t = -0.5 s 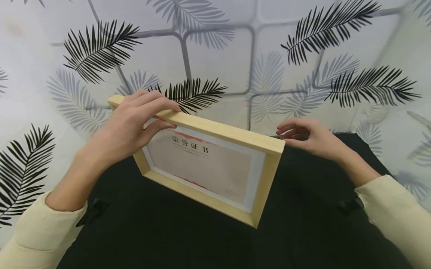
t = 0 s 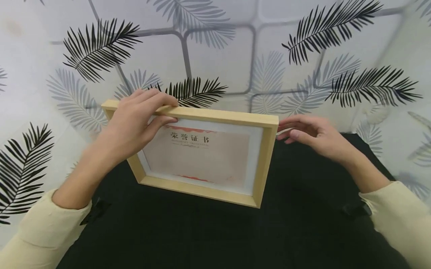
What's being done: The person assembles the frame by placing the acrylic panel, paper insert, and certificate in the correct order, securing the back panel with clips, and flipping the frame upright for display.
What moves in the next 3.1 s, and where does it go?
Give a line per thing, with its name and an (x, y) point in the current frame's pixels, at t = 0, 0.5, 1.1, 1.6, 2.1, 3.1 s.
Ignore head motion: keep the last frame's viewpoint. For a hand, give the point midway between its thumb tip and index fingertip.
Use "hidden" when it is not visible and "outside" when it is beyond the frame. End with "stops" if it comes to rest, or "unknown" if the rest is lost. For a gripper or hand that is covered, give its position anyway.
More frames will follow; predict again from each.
wooden picture frame with certificate: (199, 155) (210, 151) (225, 161) (228, 157) (223, 165) hidden
left hand: (182, 116) (190, 111) (154, 120) (168, 139) (168, 144) unknown
right hand: (279, 129) (270, 122) (285, 125) (287, 124) (282, 134) unknown

